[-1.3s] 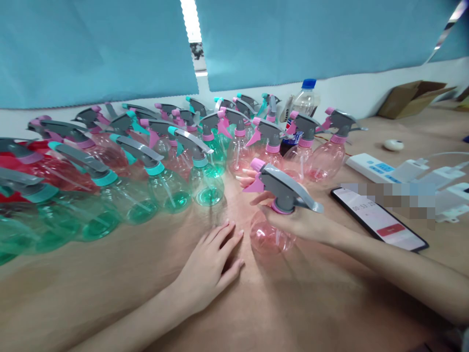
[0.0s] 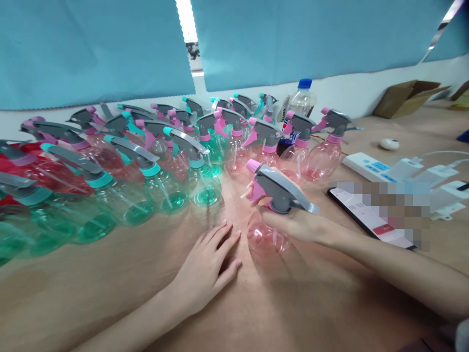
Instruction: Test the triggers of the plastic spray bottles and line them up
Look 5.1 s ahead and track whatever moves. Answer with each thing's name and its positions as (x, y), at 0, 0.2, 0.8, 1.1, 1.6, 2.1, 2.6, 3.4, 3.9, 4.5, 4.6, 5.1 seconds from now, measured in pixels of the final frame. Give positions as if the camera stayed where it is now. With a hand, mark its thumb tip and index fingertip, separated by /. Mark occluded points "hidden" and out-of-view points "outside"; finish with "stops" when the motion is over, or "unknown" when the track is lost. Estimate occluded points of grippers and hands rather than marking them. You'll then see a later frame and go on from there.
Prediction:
pink spray bottle with grey trigger head: (274, 217) (275, 218) (274, 216) (273, 220) (246, 189) (235, 169) (235, 165) stops
pink spray bottle with grey trigger head: (267, 154) (267, 154) (267, 154) (267, 154) (267, 154) (267, 154) (267, 154) (272, 161) (285, 210) (250, 244) (239, 249) (242, 242)
left hand: (238, 260)/(240, 234) (238, 260)/(240, 234) (238, 259)/(240, 234) (239, 258)/(240, 235) (237, 261)/(239, 237) (236, 262)/(239, 237) (243, 244)/(246, 225) (261, 227)/(262, 212) (286, 242)/(266, 194) (262, 279)/(244, 216) (253, 288)/(239, 229) (219, 264)/(219, 234)
right hand: (265, 212)/(253, 205) (266, 210)/(254, 201) (245, 216)/(246, 188) (265, 242)/(272, 187) (244, 202)/(250, 179) (232, 181)/(241, 159) (274, 169)/(276, 163) (263, 167)/(268, 157) (276, 222)/(284, 208) (221, 256)/(210, 204) (215, 251)/(198, 216) (242, 223)/(235, 220)

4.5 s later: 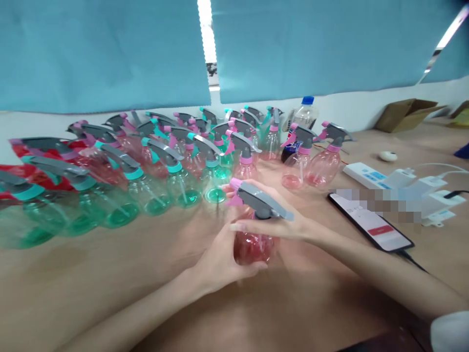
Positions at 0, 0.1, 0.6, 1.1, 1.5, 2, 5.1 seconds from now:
pink spray bottle with grey trigger head: (259, 225) (250, 229) (254, 221) (258, 217) stops
left hand: (266, 263)/(252, 209) (257, 270)/(247, 220) (227, 252)/(228, 226) stops
right hand: (236, 232)/(228, 193) (230, 229)/(218, 201) (252, 211)/(247, 208) (256, 210)/(257, 207) (254, 211)/(258, 212) (247, 216)/(242, 211) (250, 214)/(230, 196)

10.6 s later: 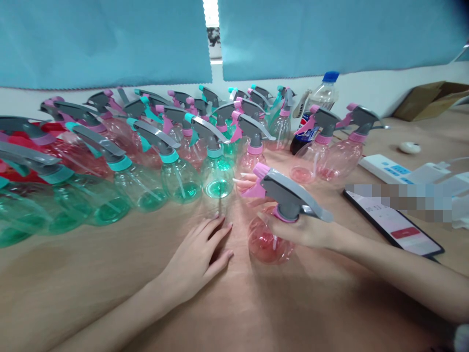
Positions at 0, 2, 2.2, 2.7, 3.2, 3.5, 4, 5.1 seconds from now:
pink spray bottle with grey trigger head: (279, 221) (280, 220) (280, 221) (280, 222) (282, 225) (295, 212) (291, 163) (286, 152)
left hand: (229, 251)/(232, 226) (229, 251)/(233, 227) (229, 252)/(232, 227) (231, 251)/(232, 227) (232, 250)/(233, 227) (238, 248)/(239, 228) (277, 236)/(277, 218) (296, 212)/(299, 200)
right hand: (261, 215)/(246, 206) (267, 214)/(276, 224) (268, 214)/(253, 212) (259, 215)/(261, 214) (264, 246)/(271, 214) (281, 227)/(296, 210) (281, 172)/(294, 151) (322, 147)/(328, 140)

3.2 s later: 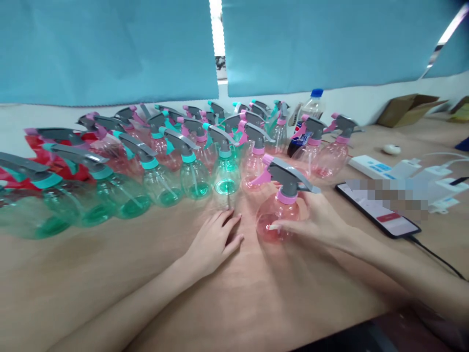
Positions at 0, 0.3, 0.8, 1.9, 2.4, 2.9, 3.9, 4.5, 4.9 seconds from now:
pink spray bottle with grey trigger head: (283, 204) (293, 196) (288, 161) (284, 153) stops
pink spray bottle with grey trigger head: (310, 150) (310, 150) (310, 150) (310, 150) (308, 149) (315, 182) (258, 217) (265, 203) (271, 198)
left hand: (242, 235)/(241, 217) (247, 234)/(246, 218) (280, 223)/(279, 209) (295, 203)/(297, 193) (297, 204)/(298, 194) (303, 212)/(297, 180) (256, 252)/(248, 219) (236, 238)/(234, 215) (237, 238)/(235, 216)
right hand: (269, 221)/(274, 198) (283, 208)/(294, 195) (281, 169)/(290, 151) (313, 147)/(317, 142) (301, 153)/(311, 149) (310, 188)/(320, 179) (245, 214)/(233, 195) (258, 198)/(248, 183) (265, 192)/(257, 184)

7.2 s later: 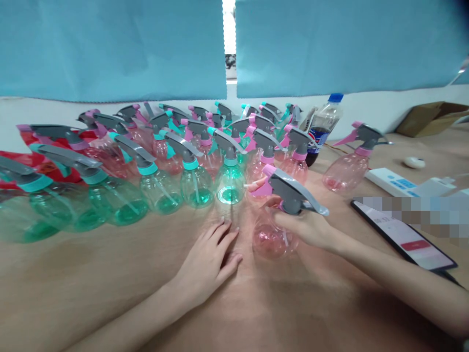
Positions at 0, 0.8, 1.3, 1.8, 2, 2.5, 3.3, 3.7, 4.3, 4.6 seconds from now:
right hand: (274, 214)/(268, 206) (277, 213)/(272, 208) (276, 214)/(253, 196) (277, 213)/(252, 194) (277, 214)/(252, 189) (277, 213)/(252, 188) (276, 212)/(268, 204) (275, 212)/(266, 206) (277, 213)/(273, 207) (278, 214)/(255, 199)

